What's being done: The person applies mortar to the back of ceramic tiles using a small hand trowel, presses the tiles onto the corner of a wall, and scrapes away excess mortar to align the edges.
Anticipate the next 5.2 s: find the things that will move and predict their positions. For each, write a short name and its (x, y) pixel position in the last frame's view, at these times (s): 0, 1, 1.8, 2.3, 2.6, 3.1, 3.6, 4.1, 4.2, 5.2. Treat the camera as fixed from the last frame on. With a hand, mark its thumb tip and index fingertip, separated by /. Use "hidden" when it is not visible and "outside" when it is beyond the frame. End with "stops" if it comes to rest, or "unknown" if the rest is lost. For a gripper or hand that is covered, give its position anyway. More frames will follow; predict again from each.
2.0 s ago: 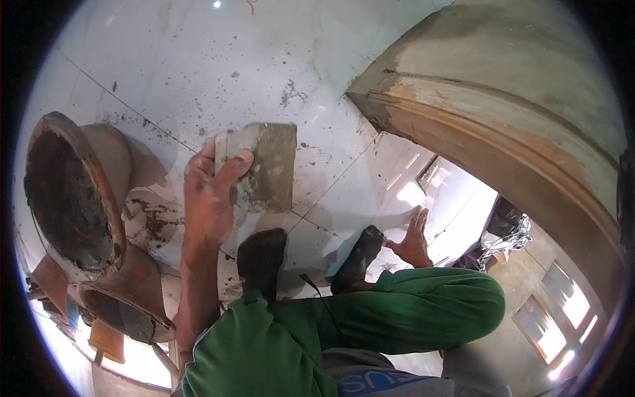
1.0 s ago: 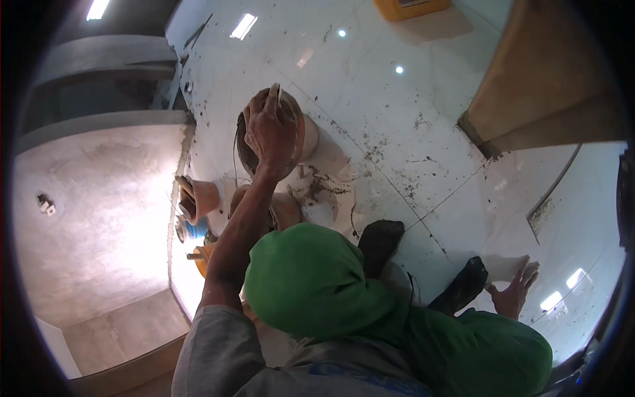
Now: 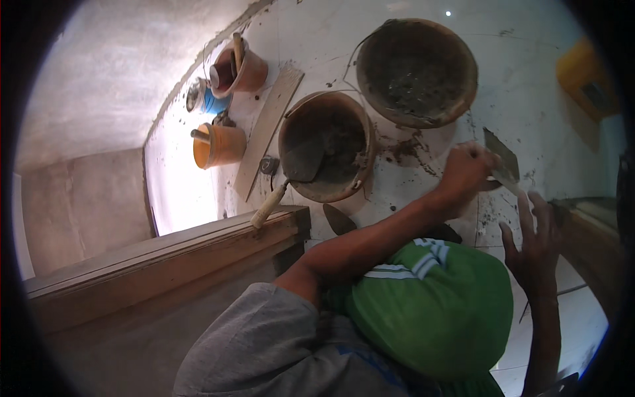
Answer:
flat rectangular mortar scraper: (501, 161) (482, 95) (498, 219) (510, 225) (509, 222) (509, 221) (494, 228) (510, 251) (517, 266) (551, 114)
left hand: (493, 154)/(496, 159) (440, 128)/(444, 119) (365, 236)/(363, 237) (341, 241)/(343, 244) (353, 237)/(355, 239) (357, 228)/(361, 230) (370, 222)/(368, 231) (456, 207)/(442, 218) (457, 210)/(442, 221) (423, 166)/(420, 167)
right hand: (513, 224)/(522, 197) (496, 97)/(495, 110) (509, 218)/(505, 224) (525, 231)/(522, 232) (526, 230)/(523, 229) (519, 229)/(520, 239) (501, 238)/(506, 254) (518, 268)/(524, 283) (524, 279)/(527, 294) (565, 120)/(569, 120)

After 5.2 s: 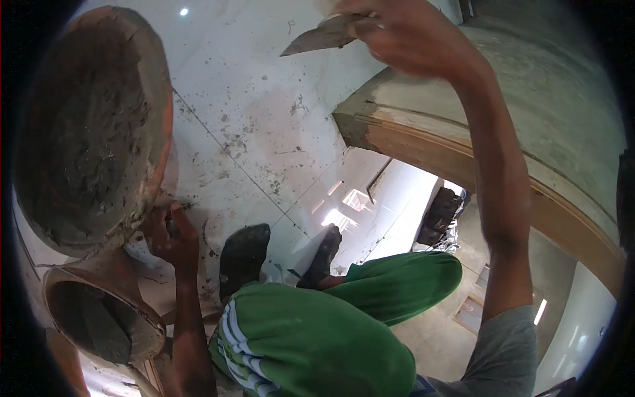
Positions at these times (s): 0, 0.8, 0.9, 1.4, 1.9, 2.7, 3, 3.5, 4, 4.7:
flat rectangular mortar scraper: (325, 35) (385, 87) (386, 89) (371, 87) (370, 94) (364, 96) (362, 99) (364, 95) (371, 90) (377, 88)
right hand: (359, 38)/(361, 32) (401, 77)/(391, 76) (402, 81)/(392, 80) (388, 78)/(385, 80) (392, 87)/(381, 82) (387, 79)/(379, 83) (389, 84)/(378, 86) (386, 79)/(378, 84) (386, 74)/(386, 79) (394, 72)/(386, 78)

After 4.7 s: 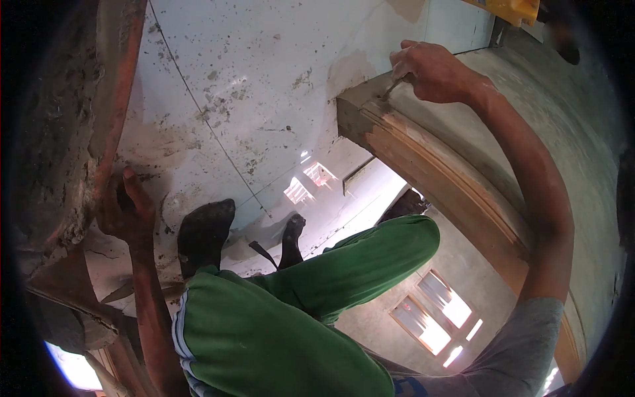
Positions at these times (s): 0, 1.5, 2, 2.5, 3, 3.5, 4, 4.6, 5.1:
flat rectangular mortar scraper: (393, 85) (409, 78) (392, 71) (379, 77) (385, 87) (374, 82) (411, 59) (422, 66) (406, 83)
right hand: (418, 75)/(406, 78) (424, 68)/(411, 61) (411, 67)/(411, 64) (399, 73)/(390, 61) (409, 80)/(393, 68) (399, 77)/(380, 62) (432, 51)/(437, 44) (438, 62)/(442, 65) (438, 91)/(432, 85)

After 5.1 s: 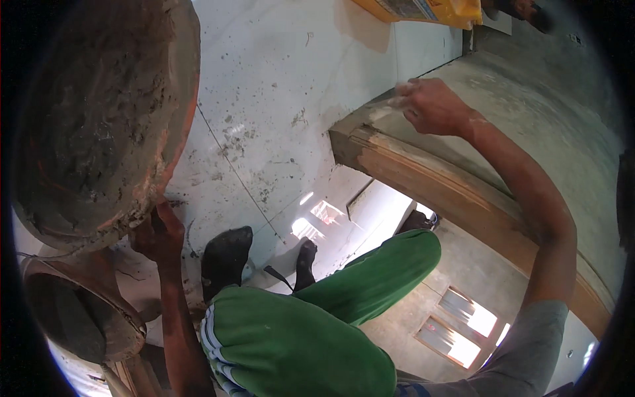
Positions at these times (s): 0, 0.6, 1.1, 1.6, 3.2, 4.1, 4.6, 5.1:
flat rectangular mortar scraper: (383, 108) (381, 126) (386, 114) (382, 118) (381, 114) (366, 53) (261, 171) (303, 180)
left hand: (160, 196)/(152, 190) (158, 198)/(152, 194) (156, 198)/(151, 196) (159, 196)/(152, 194) (159, 196)/(154, 197) (156, 191)/(152, 197) (164, 194)/(161, 192) (269, 213)/(273, 192)
right hand: (411, 108)/(405, 105) (402, 126)/(391, 120) (424, 117)/(421, 115) (407, 117)/(397, 117) (408, 106)/(399, 105) (351, 24)/(369, 23) (295, 186)/(282, 177) (335, 192)/(328, 183)

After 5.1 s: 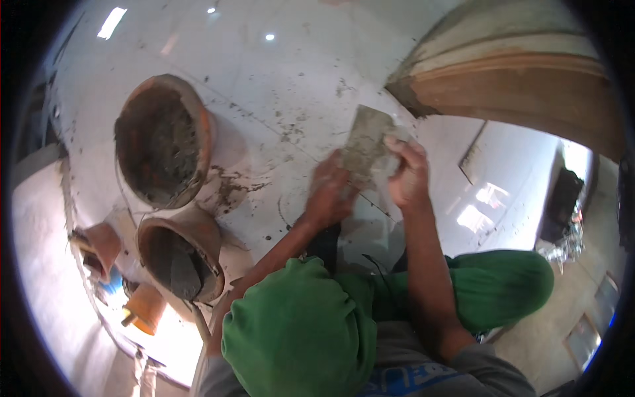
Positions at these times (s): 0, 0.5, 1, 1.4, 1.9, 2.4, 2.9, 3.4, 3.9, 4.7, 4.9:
flat rectangular mortar scraper: (371, 142) (334, 111) (311, 107) (210, 63) (190, 93) (177, 117) (177, 117) (177, 117) hidden hidden hidden
left hand: (353, 183)/(352, 163) (272, 143)/(257, 127) (256, 212)/(234, 201) (264, 207)/(235, 200) (262, 200)/(236, 194) (344, 220)/(349, 230) (434, 375)/(477, 348) outside outside outside outside
right hand: (395, 142)/(386, 135) (363, 119)/(347, 97) (320, 100)/(309, 90) (198, 51)/(193, 50) (165, 101)/(169, 97) (476, 275)/(474, 262) outside (582, 268)/(574, 258) (561, 371)/(555, 353) unknown

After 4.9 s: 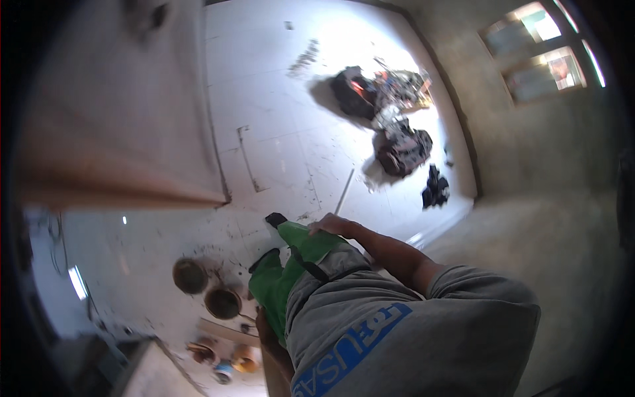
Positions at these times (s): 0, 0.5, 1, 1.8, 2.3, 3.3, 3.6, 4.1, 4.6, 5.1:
long plastering float: hidden (380, 59) (380, 59) (380, 59) (380, 59) (380, 59) (380, 59) (380, 59) (372, 54) (375, 30)
left hand: (259, 308)/(264, 308) (234, 259)/(236, 260) (248, 214)/(248, 216) (530, 168)/(527, 164) (388, 124)/(383, 119) (343, 12)/(338, 15) (326, 11)/(321, 15) (356, 25)/(352, 27) (376, 63)/(375, 62) (368, 26)/(365, 26)
right hand: (309, 228)/(311, 232) (333, 273)/(335, 274) (325, 303)/(326, 305) (330, 282)/(330, 285) (356, 250)/(358, 251) (356, 109)/(358, 112) (381, 60)/(376, 63) (351, 40)/(346, 42) (346, 37)/(341, 37) (331, 20)/(327, 20)

